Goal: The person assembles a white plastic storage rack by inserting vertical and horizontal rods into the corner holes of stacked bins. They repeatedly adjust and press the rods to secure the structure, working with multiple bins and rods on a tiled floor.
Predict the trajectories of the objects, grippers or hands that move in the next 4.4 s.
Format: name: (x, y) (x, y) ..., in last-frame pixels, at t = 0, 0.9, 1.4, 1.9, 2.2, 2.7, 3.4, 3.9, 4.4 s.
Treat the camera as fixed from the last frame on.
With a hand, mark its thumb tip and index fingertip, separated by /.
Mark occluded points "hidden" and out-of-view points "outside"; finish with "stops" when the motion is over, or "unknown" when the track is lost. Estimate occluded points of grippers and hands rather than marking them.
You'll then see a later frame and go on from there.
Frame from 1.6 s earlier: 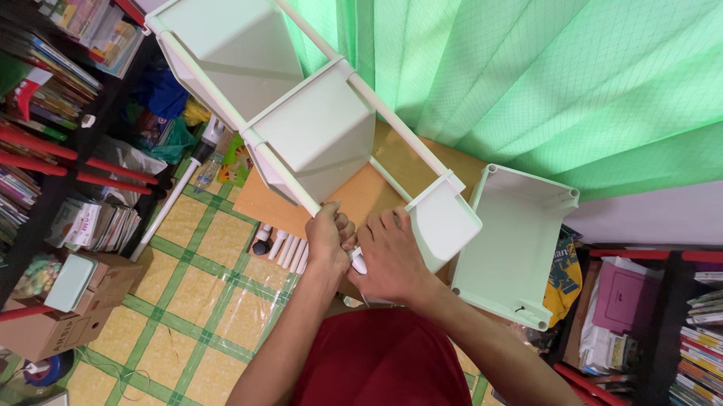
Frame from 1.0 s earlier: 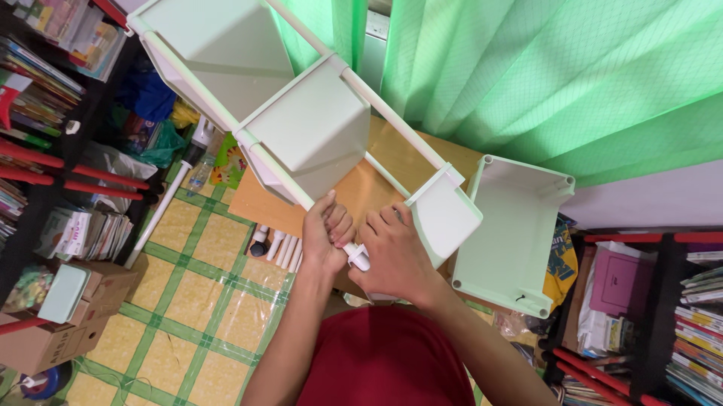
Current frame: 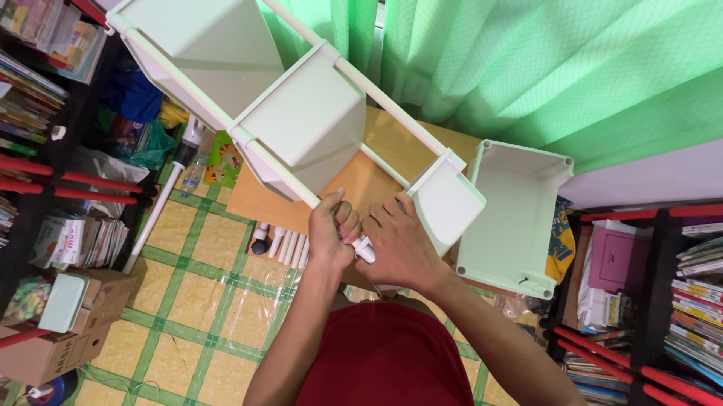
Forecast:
left hand: (339, 192)/(333, 209) (336, 198)/(333, 217) (339, 193)/(334, 213) (334, 203)/(335, 217) (336, 189)/(335, 220) (333, 196)/(335, 222) (339, 190)/(329, 203) (337, 250)/(339, 211) (320, 243)/(313, 231)
right hand: (362, 256)/(370, 237) (367, 262)/(371, 240) (367, 267)/(374, 243) (370, 264)/(372, 243) (369, 265)/(375, 246) (359, 273)/(371, 244) (366, 266)/(366, 231) (356, 265)/(368, 227) (358, 266)/(364, 235)

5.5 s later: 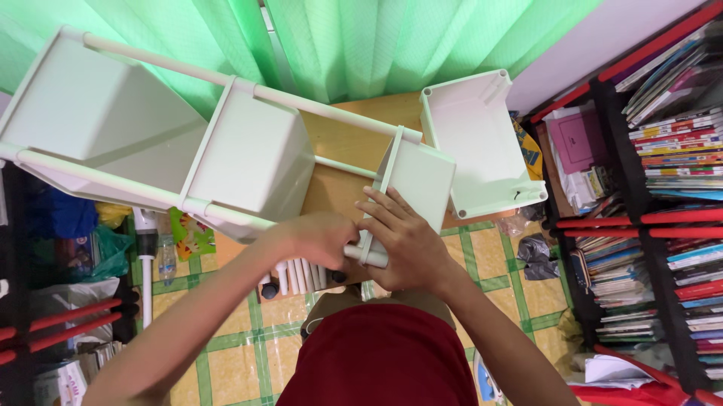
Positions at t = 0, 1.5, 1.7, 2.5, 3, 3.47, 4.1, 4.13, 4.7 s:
white plastic storage rack: (254, 156) (241, 154) (238, 155) (235, 154) (230, 153) stops
left hand: (342, 267)/(343, 256) (312, 228)/(303, 213) (305, 214)/(302, 213) (306, 206)/(306, 208) (303, 212)/(304, 207) (301, 213)/(304, 207) (302, 205)/(304, 200) (303, 207)/(303, 201) (312, 213)/(308, 199)
right hand: (364, 255)/(362, 226) (315, 240)/(334, 230) (315, 238)/(313, 214) (339, 206)/(339, 209) (327, 214)/(323, 205) (338, 221)/(343, 215) (330, 212)/(331, 206) (331, 213)/(332, 208) (337, 212)/(330, 197)

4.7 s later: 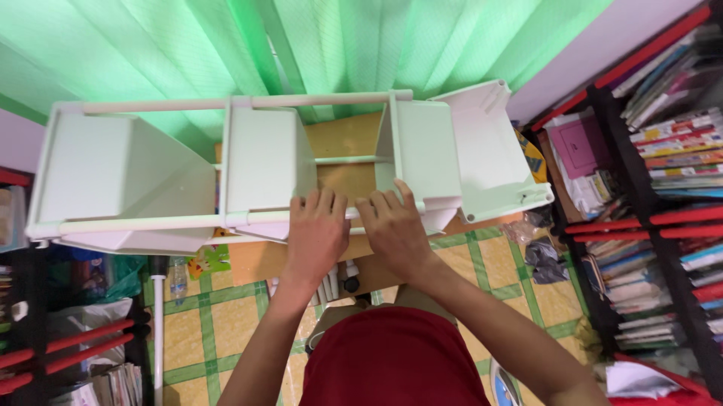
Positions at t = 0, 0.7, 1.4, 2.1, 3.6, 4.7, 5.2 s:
left hand: (343, 220)/(340, 206) (364, 223)/(356, 210) (385, 227)/(380, 221) (380, 234)/(376, 226) (379, 217)/(375, 219) (399, 233)/(383, 226) (382, 219)/(382, 216)
right hand: (369, 216)/(362, 202) (394, 214)/(384, 184) (416, 182)/(420, 149) (414, 181)/(418, 149) (417, 184)/(417, 153) stops

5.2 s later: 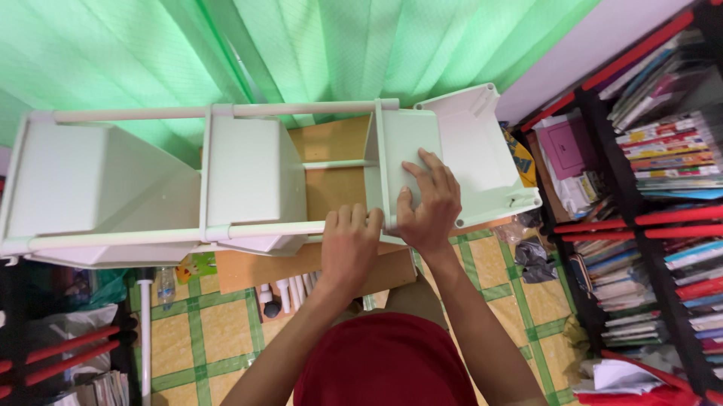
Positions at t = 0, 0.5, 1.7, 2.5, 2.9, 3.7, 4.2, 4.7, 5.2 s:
left hand: (369, 228)/(369, 225) (388, 231)/(376, 214) (366, 224)/(365, 227) (365, 228)/(363, 228) (368, 229)/(363, 223) (375, 236)/(377, 222) (381, 231)/(373, 224) (376, 228)/(373, 225) (375, 227)/(373, 226)

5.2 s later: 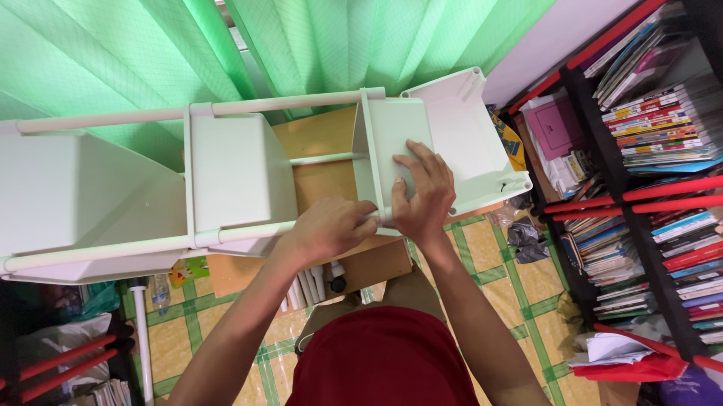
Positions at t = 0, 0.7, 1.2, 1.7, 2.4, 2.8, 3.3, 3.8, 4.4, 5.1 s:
left hand: (374, 221)/(371, 221) (314, 227)/(310, 223) (307, 236)/(301, 237) (289, 219)/(248, 195) (277, 216)/(240, 181) (272, 215)/(238, 178) (340, 234)/(334, 202) (383, 227)/(365, 221) (386, 223)/(366, 220) (371, 227)/(354, 229)
right hand: (402, 183)/(398, 159) (320, 233)/(330, 223) (344, 230)/(344, 229) (326, 215)/(342, 223) (332, 220)/(336, 218) (325, 215)/(339, 225) (350, 225)/(351, 199) (377, 212)/(392, 174) (383, 210)/(392, 173) (377, 205)/(392, 173)

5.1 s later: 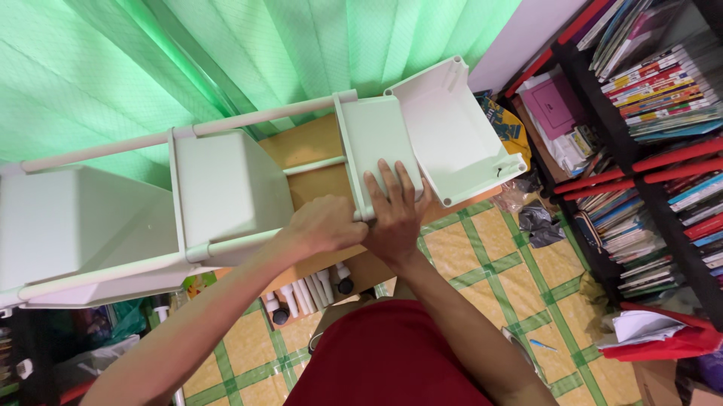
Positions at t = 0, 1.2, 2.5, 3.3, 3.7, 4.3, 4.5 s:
left hand: (355, 228)/(340, 232) (349, 228)/(346, 209) (353, 212)/(350, 213) (353, 228)/(350, 222) (340, 219)/(337, 215) (356, 220)/(348, 208) (355, 211)/(355, 207)
right hand: (359, 206)/(369, 172) (360, 205)/(373, 170) (364, 199)/(368, 168) (367, 212)/(367, 172) (371, 213)/(368, 177) (374, 202)/(370, 178) (366, 203)/(369, 177)

